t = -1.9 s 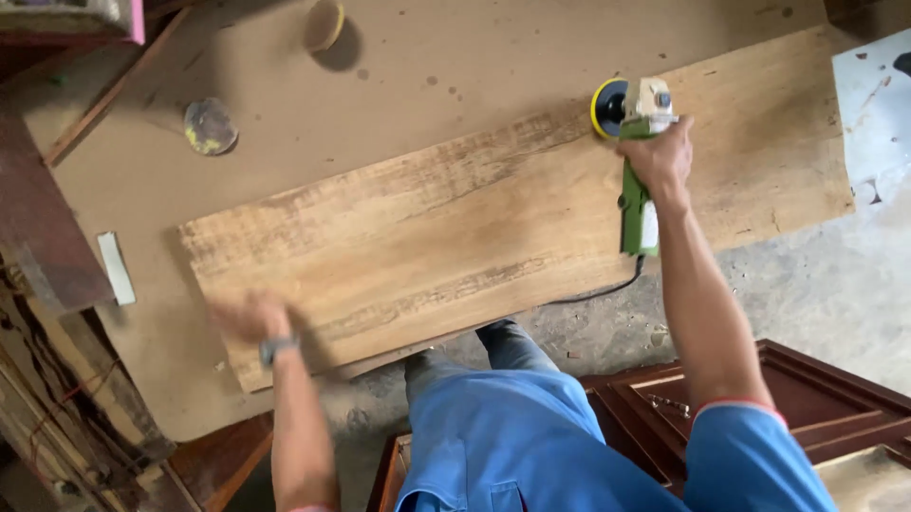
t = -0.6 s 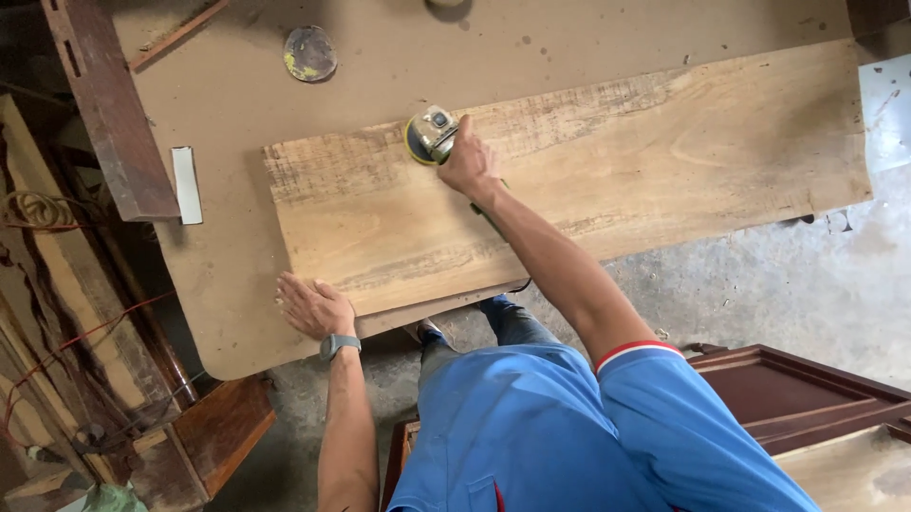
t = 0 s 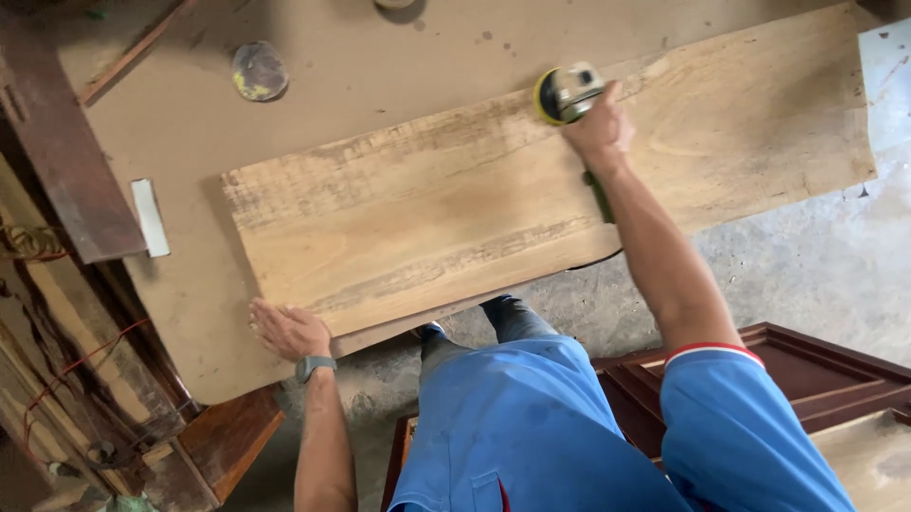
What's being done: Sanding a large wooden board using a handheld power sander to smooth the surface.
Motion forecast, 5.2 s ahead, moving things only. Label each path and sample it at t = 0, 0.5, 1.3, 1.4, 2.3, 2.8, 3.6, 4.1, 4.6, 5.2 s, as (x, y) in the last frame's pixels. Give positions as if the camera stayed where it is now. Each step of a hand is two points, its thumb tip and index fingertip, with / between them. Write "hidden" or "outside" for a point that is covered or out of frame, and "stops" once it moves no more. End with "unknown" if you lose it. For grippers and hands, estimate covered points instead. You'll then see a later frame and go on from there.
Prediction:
green power sander with yellow disc: (587, 125) (668, 112) (499, 173) (520, 153) (632, 148) (488, 215) (641, 156) (577, 172) (342, 238) (297, 213)
left hand: (283, 306)/(251, 301) (284, 307)/(254, 300) (283, 311)/(252, 302) (282, 310)/(253, 298) (281, 311)/(253, 301) (280, 316)/(251, 304) (277, 316)/(254, 303) (289, 325)/(255, 313) (296, 329)/(267, 313) (282, 337)/(266, 318)
right hand: (560, 121)/(620, 76) (644, 107)/(725, 70) (486, 180)/(511, 127) (505, 171)/(531, 117) (613, 146)/(675, 110) (462, 222)/(503, 170) (625, 154)/(687, 108) (553, 172)/(606, 139) (325, 243)/(347, 186) (290, 216)/(289, 168)

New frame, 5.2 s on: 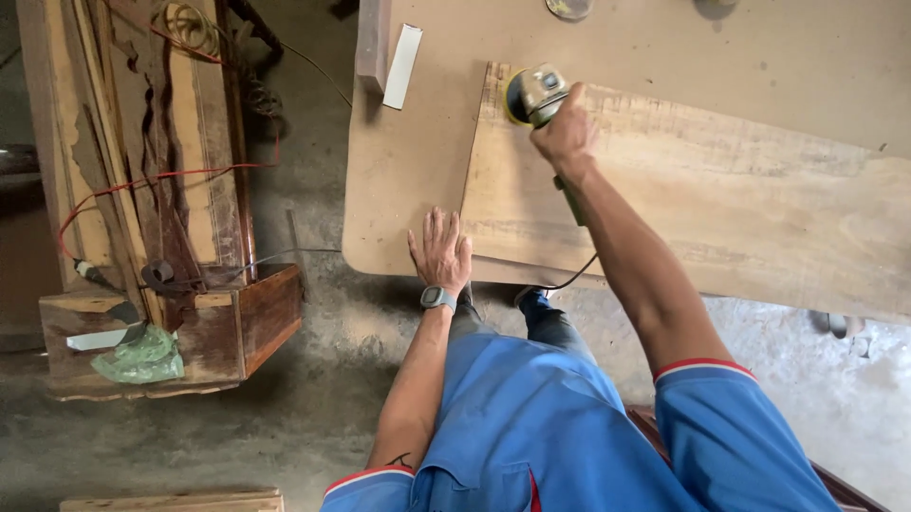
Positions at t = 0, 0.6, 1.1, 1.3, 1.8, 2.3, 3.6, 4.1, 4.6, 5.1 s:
green power sander with yellow disc: (552, 131) (536, 120) (555, 105) (541, 107) (580, 121) (679, 156) (860, 209) (838, 217) (905, 241) (794, 234)
left hand: (469, 238)/(457, 214) (469, 237)/(457, 213) (468, 236)/(456, 211) (469, 237)/(457, 212) (469, 238)/(456, 213) (468, 237)/(460, 212) (515, 204)/(500, 160) (639, 149)/(632, 102) (642, 147)/(635, 101) (630, 101)/(618, 87)
right hand: (545, 131)/(577, 88) (535, 119)/(549, 83) (549, 100)/(573, 66) (530, 101)/(565, 52) (569, 119)/(601, 86) (663, 146)/(741, 120) (850, 200)/outside (827, 211)/(877, 198) (896, 228)/outside (791, 226)/(851, 219)

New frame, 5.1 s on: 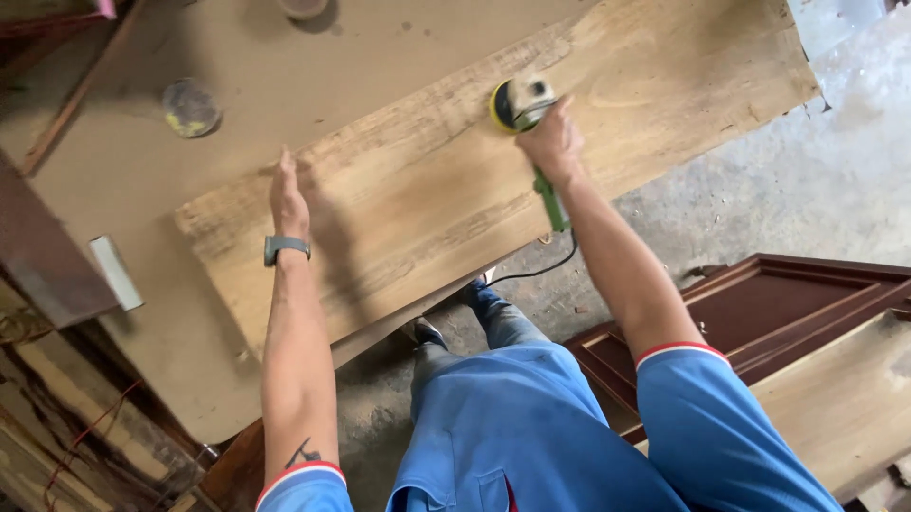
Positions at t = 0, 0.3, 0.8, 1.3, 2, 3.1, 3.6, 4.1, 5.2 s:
green power sander with yellow disc: (538, 142) (421, 213) (288, 322) (257, 385) (188, 359) (180, 328) stops
long light wooden board: (510, 151) (510, 151) (510, 151) (510, 151) (510, 151) (510, 151) (484, 159) (514, 146) (497, 118)
left hand: (283, 164)/(283, 148) (370, 307)/(371, 295) (317, 421)/(275, 407) (262, 467)/(247, 426) (243, 408)/(200, 391) (235, 361)/(182, 369) (275, 329)/(242, 340) (268, 335)/(237, 344) (308, 247)/(264, 237)
right hand: (526, 140)/(572, 94) (392, 221)/(434, 179) (261, 306)/(287, 292) (227, 375)/(247, 361) (389, 282)/(398, 249) (434, 286)/(423, 250) (597, 207)/(588, 206) (600, 191)/(598, 195) (508, 154)/(528, 115)

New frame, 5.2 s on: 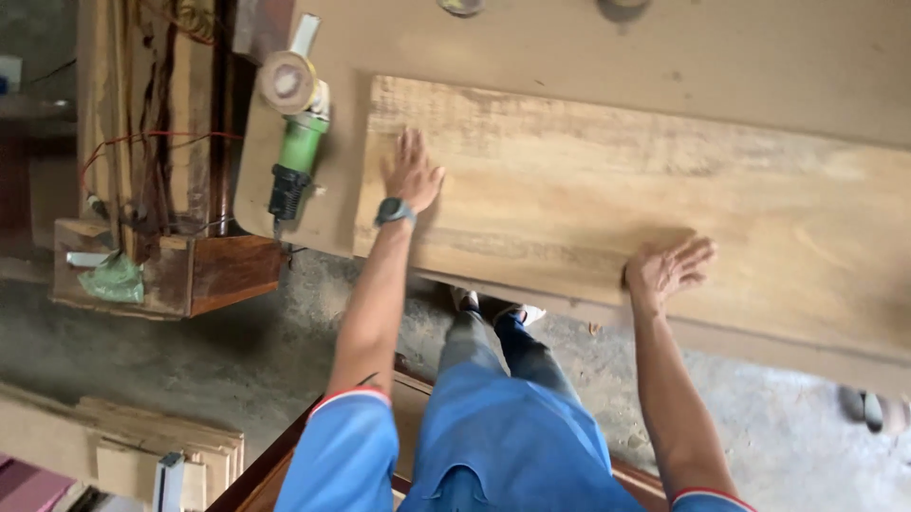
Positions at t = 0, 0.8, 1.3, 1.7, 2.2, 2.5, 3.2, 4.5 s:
long light wooden board: (676, 216) (676, 216) (676, 216) (676, 216) (676, 216) (676, 216) (672, 196) (652, 204)
left hand: (442, 169)/(421, 131) (490, 117)/(463, 75) (504, 168)/(506, 118) (530, 157)/(513, 109) (568, 271)/(554, 232) (553, 288)/(527, 259) (504, 270)/(512, 278) (431, 236)/(426, 235)
right hand: (650, 250)/(699, 238) (662, 235)/(706, 232) (646, 248)/(700, 237) (644, 242)/(696, 235) (652, 240)/(686, 212) (816, 275)/(842, 248) (884, 340)/(896, 339) (646, 308)/(660, 292)

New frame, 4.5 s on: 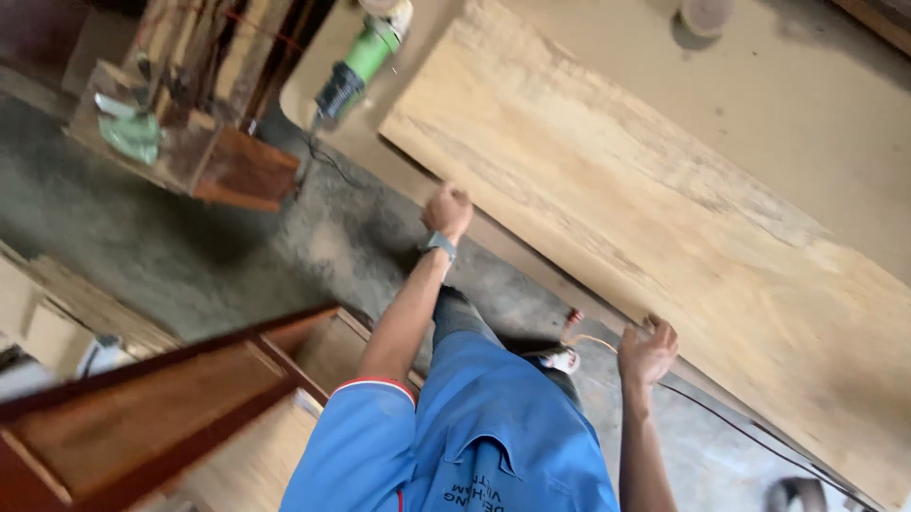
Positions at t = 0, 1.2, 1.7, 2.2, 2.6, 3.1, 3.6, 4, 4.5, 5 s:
green power sander with yellow disc: (369, 51) (426, 109) (447, 152) (433, 141) (403, 146) (395, 139) (402, 135) (457, 178) (506, 233) (410, 151)
long light wooden board: (672, 235) (619, 215) stops
left hand: (464, 191)/(459, 189) (409, 181)/(404, 145) (426, 221)/(432, 190) (346, 172)/(347, 166) (329, 167)/(325, 180) (393, 35)/(432, 27) (424, 58)/(456, 63) (413, 102)/(453, 58) (420, 79)/(452, 60) (426, 56)/(443, 63)
right hand: (635, 329)/(653, 318) (495, 195)/(520, 182) (484, 145)/(456, 138) (481, 142)/(464, 138) (440, 137)/(461, 159) (392, 148)/(431, 126) (397, 146)/(437, 127) (453, 179)/(507, 176) (506, 220)/(546, 236) (403, 160)/(455, 153)

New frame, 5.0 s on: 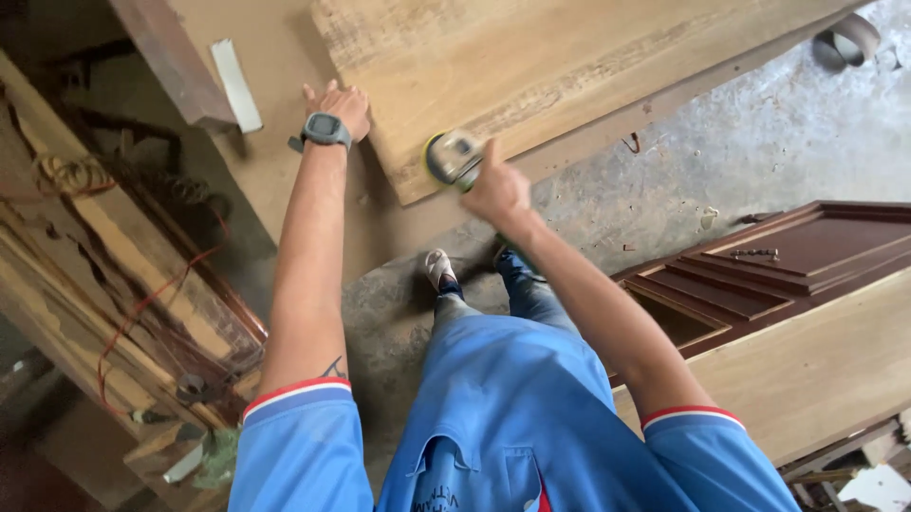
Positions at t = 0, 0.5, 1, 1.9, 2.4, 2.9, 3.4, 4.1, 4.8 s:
green power sander with yellow disc: (478, 182) (566, 129) (691, 76) (569, 136) (709, 70) (729, 67) (577, 151) (792, 80) (688, 121)
left hand: (353, 114)/(361, 102) (390, 154)/(363, 91) (396, 167)/(359, 93) (391, 161)/(362, 93) (393, 168)/(355, 97) (391, 171)/(355, 100) (388, 163)/(358, 95) stops
right hand: (472, 196)/(494, 139) (546, 140)/(589, 82) (667, 79)/(738, 31) (560, 148)/(585, 101) (700, 76)/(748, 27) (706, 69)/(757, 34) (567, 161)/(597, 110) (772, 79)/(832, 41) (659, 129)/(710, 93)

